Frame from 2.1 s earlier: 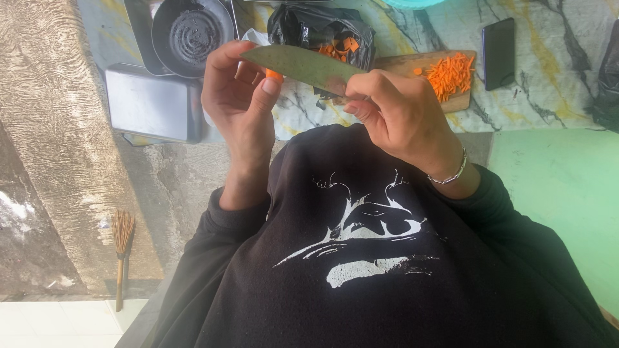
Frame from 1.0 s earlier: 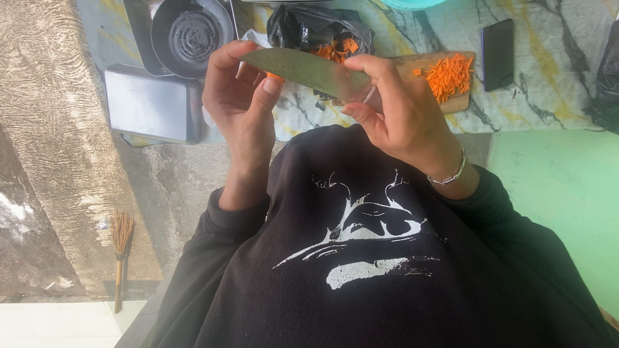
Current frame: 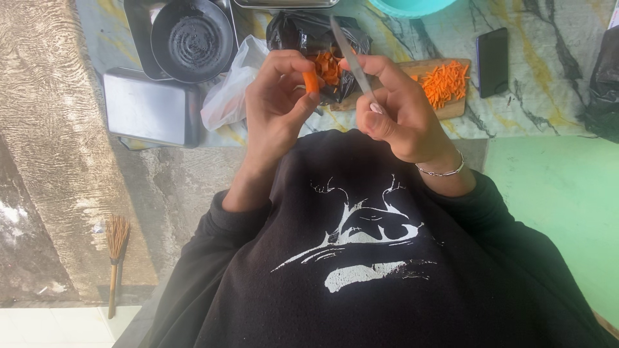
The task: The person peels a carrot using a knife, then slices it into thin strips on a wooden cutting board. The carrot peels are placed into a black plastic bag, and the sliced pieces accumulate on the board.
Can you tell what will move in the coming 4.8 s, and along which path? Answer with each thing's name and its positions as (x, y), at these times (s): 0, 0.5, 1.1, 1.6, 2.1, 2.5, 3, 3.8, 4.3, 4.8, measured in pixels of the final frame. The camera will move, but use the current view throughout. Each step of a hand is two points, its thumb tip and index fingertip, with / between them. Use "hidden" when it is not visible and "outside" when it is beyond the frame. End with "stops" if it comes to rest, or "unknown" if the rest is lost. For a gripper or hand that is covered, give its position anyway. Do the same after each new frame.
kitchen knife with pink handle: (354, 66) (391, 65) (368, 79) (366, 95) (405, 102) (429, 111) (431, 105) (426, 104) (428, 100) (432, 99)
short peeled carrot stick: (310, 81) (305, 94) (327, 70) (320, 83) (369, 101) hidden hidden hidden hidden hidden
left hand: (316, 97)/(310, 72) (338, 88)/(335, 81) (325, 76)/(318, 73) (328, 89)/(336, 68) (370, 102)/(369, 94) (400, 107)/(404, 99) (410, 100)/(415, 93) (408, 92)/(404, 88) (415, 99)/(409, 98) (409, 99)/(405, 96)
right hand: (362, 118)/(350, 66) (363, 131)/(340, 83) (357, 125)/(358, 75) (354, 127)/(366, 88) (407, 129)/(415, 101) (429, 130)/(430, 109) (432, 126)/(433, 98) (429, 124)/(429, 96) (426, 122)/(428, 94) (431, 122)/(435, 93)

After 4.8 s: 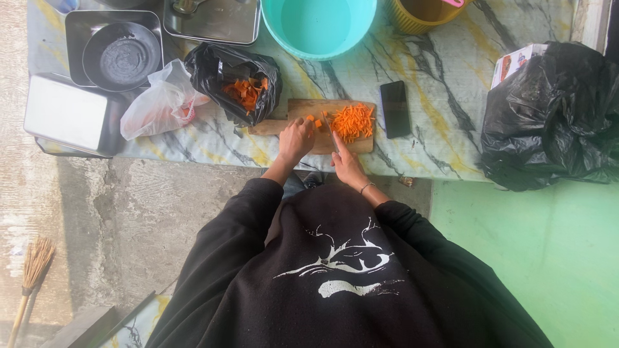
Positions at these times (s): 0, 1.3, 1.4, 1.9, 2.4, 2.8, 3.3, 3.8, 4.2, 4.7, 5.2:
kitchen knife with pink handle: (331, 131) (331, 138) (331, 136) (328, 126) (328, 128) (327, 124) (330, 131) (324, 125) (329, 127) (327, 120) (321, 118)
small round carrot chunk: (326, 115) (313, 120) hidden hidden hidden hidden hidden hidden hidden hidden hidden
left hand: (311, 130)/(309, 127) (313, 123)/(313, 117) (316, 123)/(315, 121) (317, 127)/(320, 122) stops
right hand: (332, 153)/(333, 126) (333, 160)/(332, 134) (334, 158)/(334, 133) (327, 149)/(330, 123) (329, 151)/(330, 125) (328, 150)/(330, 124) (332, 155)/(333, 128) (325, 152)/(328, 124) (332, 152)/(332, 126) (327, 144)/(330, 117) (323, 144)/(324, 116)

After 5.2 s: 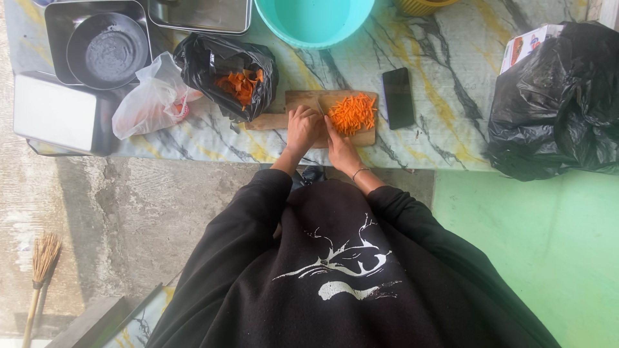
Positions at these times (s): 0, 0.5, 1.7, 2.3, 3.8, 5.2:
kitchen knife with pink handle: (324, 112) (331, 124) (325, 117) (333, 130) (334, 131) (328, 121)
right hand: (327, 138)/(327, 110) (336, 151)/(336, 122) (329, 143)/(330, 114) (338, 155)/(337, 128) (339, 155)/(340, 128) (331, 147)/(332, 121)

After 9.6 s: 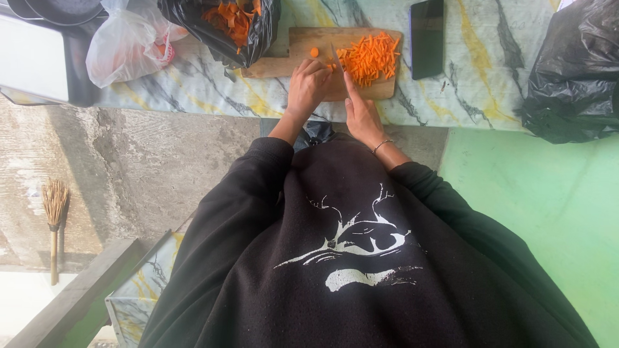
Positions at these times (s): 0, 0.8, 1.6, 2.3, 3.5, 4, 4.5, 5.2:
kitchen knife with pink handle: (340, 66) (335, 73) (333, 71) (335, 76) (330, 71) (342, 89) (345, 81) (334, 82)
left hand: (330, 76)/(330, 73) (331, 78)/(332, 72) (328, 78)/(330, 73) (326, 79)/(328, 75) (327, 78)/(328, 73) (326, 84)/(327, 75) (323, 92)/(316, 76) (299, 27)/(295, 9)
right hand: (345, 101)/(348, 68) (341, 103)/(341, 71) (339, 101)/(338, 68) (341, 103)/(339, 69) (338, 100)/(335, 67) (348, 114)/(347, 84) (349, 109)/(352, 77) (345, 114)/(342, 84)

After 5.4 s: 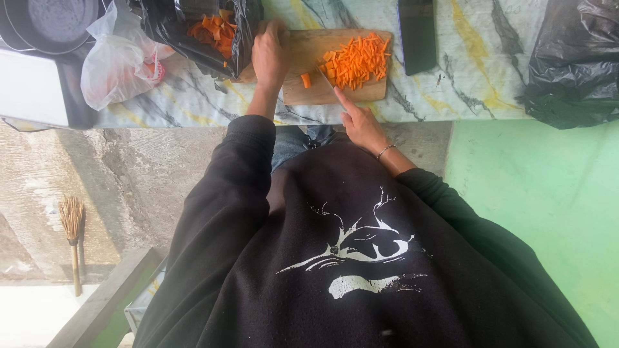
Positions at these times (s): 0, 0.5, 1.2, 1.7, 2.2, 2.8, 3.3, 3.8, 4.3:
kitchen knife with pink handle: (330, 83) (337, 80) (328, 81) (320, 77) (319, 72) (316, 72) (325, 74) (316, 73) (313, 65)
small round carrot chunk: hidden hidden (313, 88) (294, 105) hidden hidden hidden hidden hidden
left hand: (285, 33)/(281, 28) (283, 25)/(279, 19) (308, 70)/(306, 64) (309, 71)/(306, 67) stops
right hand: (341, 115)/(336, 85) (347, 112)/(345, 80) (337, 114)/(335, 81) (330, 108)/(326, 76) (329, 107)/(328, 74) (325, 104)/(324, 71) (334, 107)/(331, 74) (325, 105)/(322, 73) (323, 97)/(318, 64)

